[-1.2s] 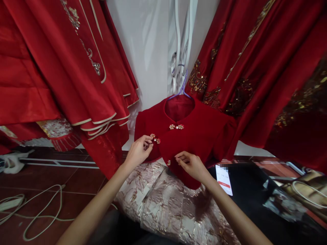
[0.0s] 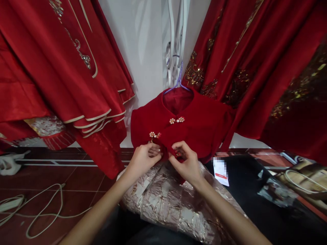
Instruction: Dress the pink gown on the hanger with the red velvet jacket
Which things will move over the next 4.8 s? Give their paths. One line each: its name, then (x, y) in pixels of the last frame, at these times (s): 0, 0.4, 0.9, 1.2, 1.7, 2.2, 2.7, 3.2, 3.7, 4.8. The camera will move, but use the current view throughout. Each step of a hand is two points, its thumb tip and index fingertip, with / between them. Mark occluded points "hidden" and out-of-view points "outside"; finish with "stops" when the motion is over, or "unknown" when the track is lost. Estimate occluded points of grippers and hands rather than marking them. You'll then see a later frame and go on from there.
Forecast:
left hand: (160, 155)/(161, 150) (157, 152)/(156, 145) (158, 150)/(155, 148) (158, 149)/(155, 148) (159, 150)/(157, 146) (159, 147)/(156, 146) (159, 150)/(158, 146) (157, 150)/(156, 147) (157, 148)/(156, 145) (157, 149)/(157, 148)
right hand: (170, 154)/(171, 149) (163, 148)/(161, 141) (161, 147)/(158, 142) (161, 149)/(153, 145) (161, 146)/(159, 143) (162, 144)/(159, 144) (161, 145)/(157, 143) (160, 147)/(156, 143) (163, 147)/(160, 142) (161, 154)/(161, 145)

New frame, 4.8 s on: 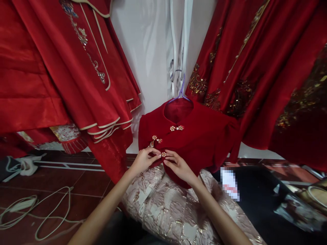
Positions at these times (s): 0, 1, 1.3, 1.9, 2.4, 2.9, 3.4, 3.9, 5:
left hand: (161, 156)/(161, 154) (163, 153)/(163, 153) (159, 141)/(161, 142) (158, 141)/(161, 139) (172, 130)/(173, 130) (181, 130)/(181, 131) (182, 130)/(179, 131) (166, 132)/(168, 118) (157, 134)/(153, 115)
right hand: (165, 161)/(165, 151) (171, 168)/(172, 163) (174, 171)/(174, 165) (172, 173)/(172, 166) (183, 183)/(181, 174) (198, 188)/(190, 176) (188, 190)/(181, 181) (162, 154)/(175, 134) (170, 149)/(196, 130)

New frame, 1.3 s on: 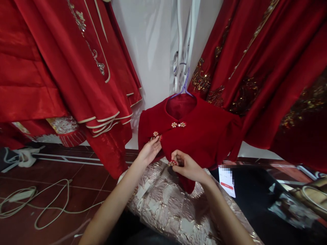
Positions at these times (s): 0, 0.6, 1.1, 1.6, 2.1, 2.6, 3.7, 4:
red velvet jacket: (186, 136) (186, 135) (187, 136) (188, 137) (187, 136) (189, 136) (191, 135) (187, 115)
left hand: (159, 137)/(161, 138) (158, 137)/(161, 135) (173, 126)/(174, 126) (182, 127)/(182, 128) (183, 126)/(180, 127) (167, 128)/(170, 114) (157, 130)/(153, 110) (152, 118)/(148, 109)
right hand: (174, 168)/(173, 161) (171, 169)/(171, 162) (182, 179)/(181, 171) (197, 185)/(189, 173) (187, 186)/(180, 177) (163, 149)/(176, 130) (170, 145)/(198, 126) (202, 130)/(225, 110)

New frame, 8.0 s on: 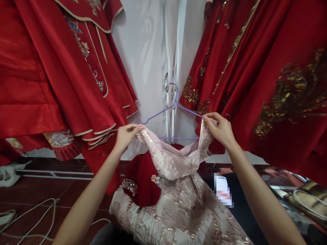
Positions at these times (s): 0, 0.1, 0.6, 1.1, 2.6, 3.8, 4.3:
red velvet jacket: (143, 179) (143, 179) (143, 179) (143, 179) (163, 124) (171, 125) (178, 123)
left hand: (144, 128)/(143, 128) (135, 130)/(133, 129) (132, 135)/(132, 135) (138, 125)/(138, 124) (151, 107)/(152, 106) (154, 111)/(153, 112) (139, 108)/(143, 105)
right hand: (204, 117)/(203, 118) (205, 118)/(204, 118) (205, 117)/(205, 118) (204, 118)/(205, 119) (194, 119)/(194, 129) (189, 120)/(189, 122) (211, 118)/(205, 108)

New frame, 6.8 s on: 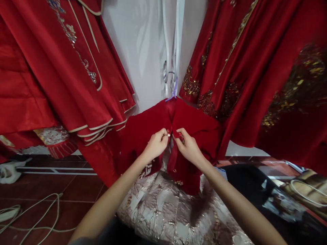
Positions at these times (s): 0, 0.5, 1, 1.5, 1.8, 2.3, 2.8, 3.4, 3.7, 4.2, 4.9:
left hand: (166, 135)/(167, 138) (168, 138)/(168, 140) (167, 137)/(166, 134) (169, 138)/(169, 136) (172, 136)/(169, 136) (171, 137)/(170, 138) (168, 139)/(170, 138) (171, 156)/(172, 155) (159, 155)/(159, 152) (157, 155)/(156, 155) (148, 144)/(146, 142)
right hand: (174, 138)/(173, 136) (174, 140)/(174, 135) (175, 134)/(176, 133) (174, 132)/(175, 132) (175, 133)/(176, 132) (173, 135)/(176, 132) (171, 156)/(176, 150) (185, 163)/(187, 163) (170, 165)/(171, 163) (164, 162)/(169, 159) (152, 143)/(152, 142)

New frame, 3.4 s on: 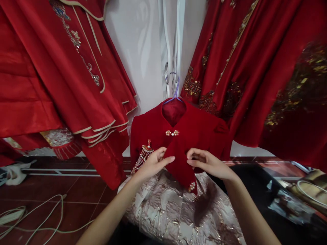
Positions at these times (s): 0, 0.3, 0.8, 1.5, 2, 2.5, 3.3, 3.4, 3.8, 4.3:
left hand: (174, 156)/(175, 155) (162, 155)/(162, 153) (159, 155)/(158, 156) (151, 145)/(149, 143) (150, 144)/(150, 142) (151, 148)/(150, 145) (154, 147)/(153, 145) (153, 147)/(153, 145) (155, 148)/(151, 147) (154, 148)/(150, 146)
right hand: (188, 163)/(190, 163) (173, 165)/(174, 163) (167, 162)/(171, 159) (155, 144)/(155, 142) (155, 143)/(155, 142) (154, 144)/(155, 143) (170, 157)/(169, 153) (174, 156)/(173, 154) (172, 159)/(171, 159) (164, 155)/(164, 149)

